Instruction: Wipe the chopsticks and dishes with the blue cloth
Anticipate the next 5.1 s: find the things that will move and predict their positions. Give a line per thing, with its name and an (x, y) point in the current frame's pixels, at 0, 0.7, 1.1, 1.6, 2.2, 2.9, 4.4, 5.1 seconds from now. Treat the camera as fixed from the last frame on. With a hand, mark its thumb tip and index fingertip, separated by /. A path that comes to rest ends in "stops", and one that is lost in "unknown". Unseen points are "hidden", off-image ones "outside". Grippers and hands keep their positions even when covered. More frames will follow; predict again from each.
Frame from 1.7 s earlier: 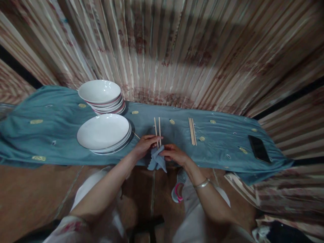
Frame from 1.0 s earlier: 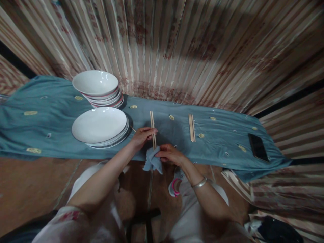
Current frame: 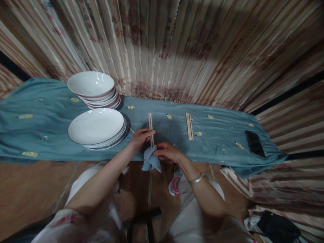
blue cloth: (151, 159) (152, 154) (152, 157) (154, 152) (157, 151) (174, 149) hidden (190, 143)
pair of wooden chopsticks: (151, 131) (153, 131) (150, 129) (155, 131) (158, 125) (174, 121) (192, 124) (192, 124)
left hand: (157, 131)/(155, 135) (159, 134)/(157, 137) (155, 129)/(154, 132) (160, 134)/(160, 136) (161, 132)/(159, 132) (178, 130)/(174, 130) (192, 129)/(190, 130) (188, 131)/(188, 133)
right hand: (152, 155)/(153, 155) (153, 149)/(155, 150) (152, 152)/(154, 153) (155, 146)/(158, 147) (158, 146)/(159, 146) (174, 145)/(176, 146) unknown

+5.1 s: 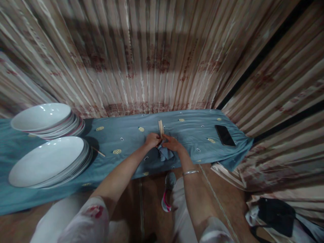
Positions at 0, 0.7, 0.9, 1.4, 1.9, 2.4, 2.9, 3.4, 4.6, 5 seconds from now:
blue cloth: (165, 152) (168, 153) (166, 153) (150, 159) (138, 163) (134, 160) (129, 148) (123, 146) (126, 141) (125, 140)
single wooden chopstick: (97, 150) (97, 150) (97, 150) (97, 150) (102, 152) (120, 144) (122, 140) (118, 132) (126, 145) (124, 146)
left hand: (162, 140)/(161, 142) (163, 138)/(162, 139) (160, 141)/(159, 142) (111, 156)/(115, 151) (109, 158)/(112, 155) (117, 161)/(122, 160) (115, 154)/(118, 154) (114, 151)/(117, 149) (120, 160)/(122, 163) (117, 161)/(121, 164)
right hand: (163, 146)/(160, 136) (165, 145)/(164, 136) (164, 146)/(162, 139) (148, 153)/(145, 152) (137, 157)/(136, 157) (132, 153)/(132, 153) (132, 144)/(128, 142) (124, 141)/(124, 139) (129, 136)/(131, 140) (129, 135)/(132, 141)

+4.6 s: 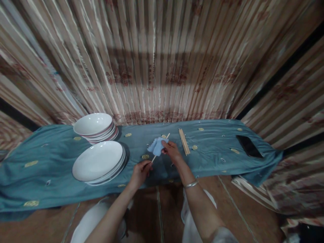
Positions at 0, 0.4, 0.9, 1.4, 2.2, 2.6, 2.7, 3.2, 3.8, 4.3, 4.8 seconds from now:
blue cloth: (157, 146) (158, 145) (147, 153) (154, 149) (153, 149) (149, 153) (149, 154) (161, 143) (159, 145) (148, 155) (159, 146)
single wooden chopstick: (159, 149) (159, 150) (150, 145) (156, 149) (154, 150) (153, 148) (154, 148) (155, 151) (157, 150) (157, 147) (159, 150)
left hand: (153, 164)/(153, 167) (152, 164)/(153, 167) (148, 161)/(147, 161) (148, 161)/(146, 163) (147, 159)/(147, 163) (147, 160)/(146, 161) (148, 161)/(146, 160) (146, 159)/(146, 163) (148, 159)/(147, 166) (148, 159)/(147, 165) (149, 160)/(148, 162)
right hand: (161, 141)/(160, 145) (162, 140)/(162, 146) (149, 150)/(147, 153) (158, 144)/(158, 149) (157, 144)/(157, 150) (151, 149)/(151, 154) (152, 148)/(152, 153) (165, 140)/(164, 144) (163, 141)/(163, 146) (149, 151)/(150, 155) (162, 142)/(161, 145)

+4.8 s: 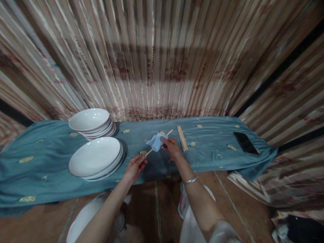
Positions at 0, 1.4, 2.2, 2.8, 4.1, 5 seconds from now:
blue cloth: (156, 142) (148, 151) (170, 138) (164, 144) (162, 174) (161, 171)
single wooden chopstick: (156, 145) (155, 143) (162, 151) (167, 144) (155, 151) (158, 154)
left hand: (147, 156)/(145, 158) (148, 155)/(146, 161) (153, 158)/(152, 165) (161, 158)/(157, 161) (159, 151)/(157, 154) (161, 154)/(161, 156)
right hand: (160, 138)/(159, 141) (149, 147)/(149, 152) (175, 134)/(175, 140) (168, 139)/(168, 144) (158, 165)/(160, 169) (159, 163)/(161, 167)

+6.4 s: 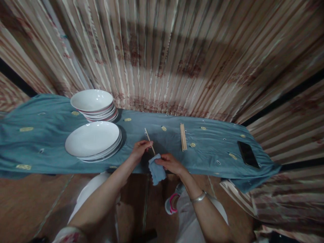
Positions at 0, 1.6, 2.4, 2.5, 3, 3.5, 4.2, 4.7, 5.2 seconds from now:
blue cloth: (157, 169) (175, 163) (183, 157) (184, 157) (186, 156) (188, 157) (191, 158) (168, 160) (128, 155)
single wooden chopstick: (151, 144) (168, 135) (181, 134) (180, 134) (181, 134) (183, 135) hidden hidden hidden
left hand: (154, 142)/(152, 145) (172, 146)/(169, 147) (181, 139)/(181, 139) (181, 139)/(181, 139) (183, 140)/(182, 138) (186, 141)/(185, 139) (180, 144)/(178, 139) (145, 156)/(143, 150) (77, 147)/(54, 140)
right hand: (154, 161)/(156, 165) (174, 155)/(170, 146) unknown

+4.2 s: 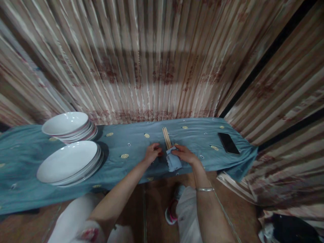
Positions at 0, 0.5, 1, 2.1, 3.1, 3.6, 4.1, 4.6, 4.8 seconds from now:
blue cloth: (173, 160) (149, 166) (109, 170) (94, 174) (140, 151) (138, 148) stops
white plate with dark rim: (67, 161) (67, 161) (67, 161) (65, 162) (118, 146) (129, 154) (127, 158) stops
left hand: (162, 148)/(161, 144) (122, 167)/(123, 162) (50, 174)/(25, 173) (53, 176)/(29, 168) (111, 157)/(96, 144) (119, 161)/(113, 148) (118, 165)/(114, 150) (119, 166)/(118, 152) (120, 167)/(119, 152)
right hand: (171, 152)/(171, 153) (144, 159)/(147, 161) (107, 162)/(108, 154) (93, 165)/(94, 152) (140, 144)/(140, 142) (141, 146)/(145, 136) (139, 154)/(137, 148) (139, 154)/(140, 147) (138, 153)/(139, 146)

